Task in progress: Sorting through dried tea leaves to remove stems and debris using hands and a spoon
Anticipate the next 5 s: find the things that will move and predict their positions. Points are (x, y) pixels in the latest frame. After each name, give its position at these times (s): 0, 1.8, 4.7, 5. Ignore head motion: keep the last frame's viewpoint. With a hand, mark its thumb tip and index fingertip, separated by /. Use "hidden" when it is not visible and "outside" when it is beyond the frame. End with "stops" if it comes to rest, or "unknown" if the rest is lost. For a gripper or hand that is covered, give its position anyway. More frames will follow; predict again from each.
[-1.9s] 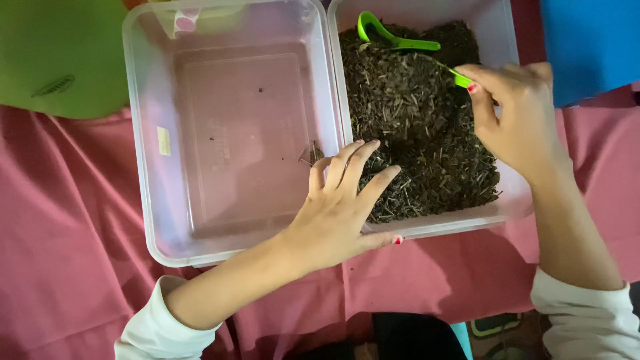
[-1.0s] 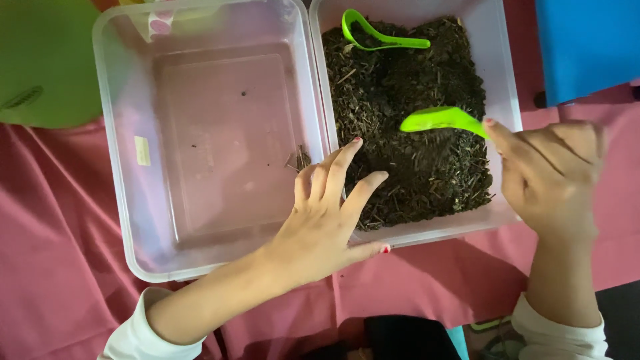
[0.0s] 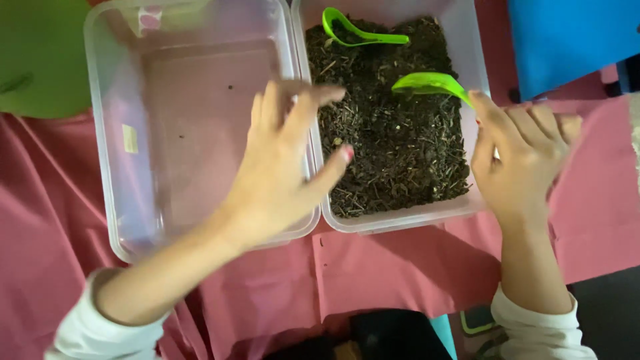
green plastic spoon: (438, 84) (437, 94) (441, 69) (471, 42)
green plastic spoon: (358, 34) (381, 21) (341, 32) (342, 31)
left hand: (347, 148)/(338, 96) (372, 16)/(380, 13) (314, 8)/(297, 11) (317, 14)/(297, 11)
right hand: (498, 105)/(468, 98) (517, 123)/(470, 103) (479, 83)/(466, 73) (504, 65)/(501, 48)

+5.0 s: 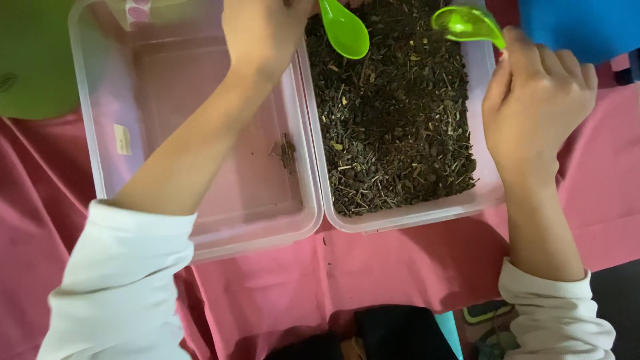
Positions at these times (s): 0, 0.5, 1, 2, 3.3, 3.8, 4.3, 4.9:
green plastic spoon: (475, 27) (444, 91) (455, 86) (457, 98) (436, 142) (437, 144) (437, 139) (442, 134)
left hand: (310, 0)/outside (268, 162)/(294, 155) (382, 186)/(383, 176) (379, 189)/(382, 188) (361, 152)/(366, 136) (358, 155)/(357, 153) (343, 151)/(347, 147) (239, 171)/(258, 169)
right hand: (509, 51)/(506, 32) (464, 92)/(445, 88) (512, 59)/(474, 80) (525, 69)/(480, 89) (495, 99)/(457, 129) (498, 105)/(458, 131) (499, 100)/(460, 126) (499, 97)/(466, 120)

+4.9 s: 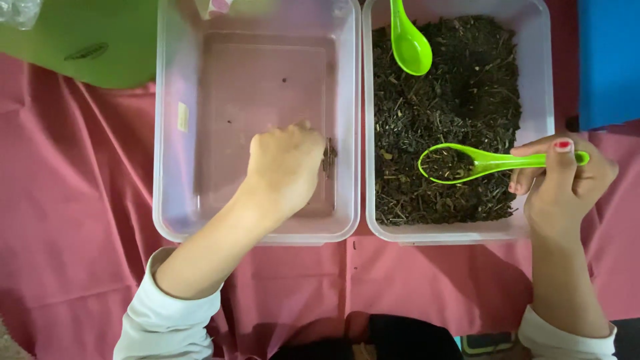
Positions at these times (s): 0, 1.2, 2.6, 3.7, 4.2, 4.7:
green plastic spoon: (488, 162) (491, 151) (494, 127) (490, 141) (491, 156) (480, 170)
left hand: (281, 166)/(299, 167) (412, 187)/(415, 187) (407, 198)/(411, 194) (411, 193)/(430, 156) (402, 184)/(427, 153) (388, 181)/(444, 171)
right hand: (557, 135)/(514, 152) (563, 130)/(519, 145) (511, 148)/(496, 145) (553, 133)/(506, 144) (556, 146)/(511, 156) (533, 154)/(494, 163)

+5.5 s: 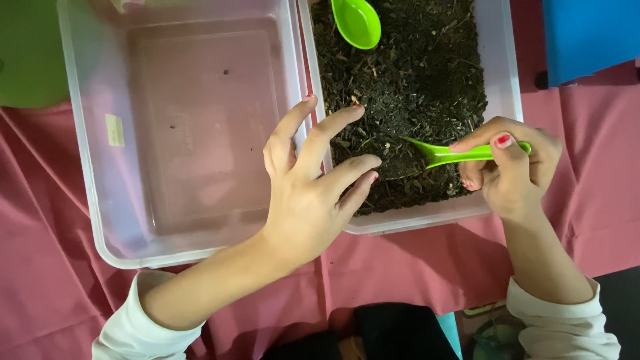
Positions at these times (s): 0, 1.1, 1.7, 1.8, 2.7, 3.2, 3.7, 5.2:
green plastic spoon: (440, 155) (439, 154) (439, 153) (440, 152) (441, 151) (433, 120) (437, 110) (429, 166)
left hand: (369, 162)/(375, 169) (369, 174)/(372, 178) (358, 166)/(374, 159) (333, 154)/(341, 148) (293, 143)/(309, 125) (352, 169)/(365, 151) (353, 175)/(365, 152) (342, 170)/(352, 154)
right hand: (491, 131)/(456, 145) (491, 130)/(455, 145) (489, 129)/(454, 145) (488, 130)/(456, 144) (494, 123)/(460, 140) (473, 143)/(452, 132) (469, 148)/(456, 134) (467, 219)/(460, 205)

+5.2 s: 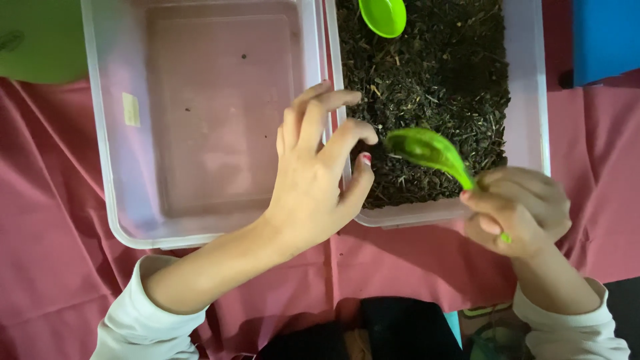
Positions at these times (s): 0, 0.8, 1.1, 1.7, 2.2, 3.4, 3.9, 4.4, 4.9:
green plastic spoon: (445, 160) (454, 122) (423, 168) (455, 104) (469, 168) (450, 170) (429, 193) (418, 189) (425, 171)
left hand: (358, 159)/(370, 142) (345, 160)/(365, 138) (349, 159)/(365, 139) (353, 158)/(367, 141) (355, 159)/(368, 139) (349, 156)/(363, 138) (345, 158)/(363, 139) (351, 156)/(366, 141) (352, 160)/(368, 145)
right hand: (481, 215)/(474, 201) (481, 154)/(481, 152) (467, 201)/(453, 187) (476, 127)/(468, 124) (486, 139)/(490, 148) (516, 121)/(484, 148) (465, 150)/(453, 175) (441, 193)/(437, 190) (460, 169)/(448, 162)

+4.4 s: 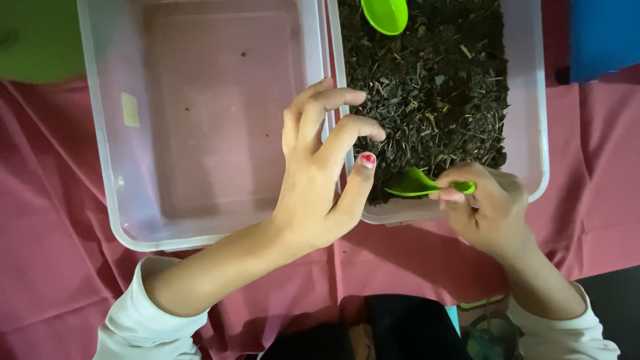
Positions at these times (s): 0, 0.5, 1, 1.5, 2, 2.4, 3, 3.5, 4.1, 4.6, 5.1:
green plastic spoon: (424, 185) (431, 168) (438, 155) (453, 141) (462, 134) (457, 145) (451, 148) (452, 149) (449, 150) (454, 149) (453, 146)
left hand: (364, 154)/(378, 139) (364, 158)/(380, 142) (374, 160)/(384, 143) (369, 164)/(391, 143) (371, 163)/(392, 142) (402, 177)/(396, 171) (392, 155)/(389, 173) (389, 152)/(397, 172) (396, 154)/(395, 179) (407, 168)/(395, 181) (399, 166)/(395, 167)
right hand: (448, 190)/(443, 186) (466, 165)/(453, 159) (481, 140)/(458, 147) (508, 132)/(482, 133) (534, 124)/(498, 126) (533, 140)/(497, 139) (524, 142)/(487, 143) stops

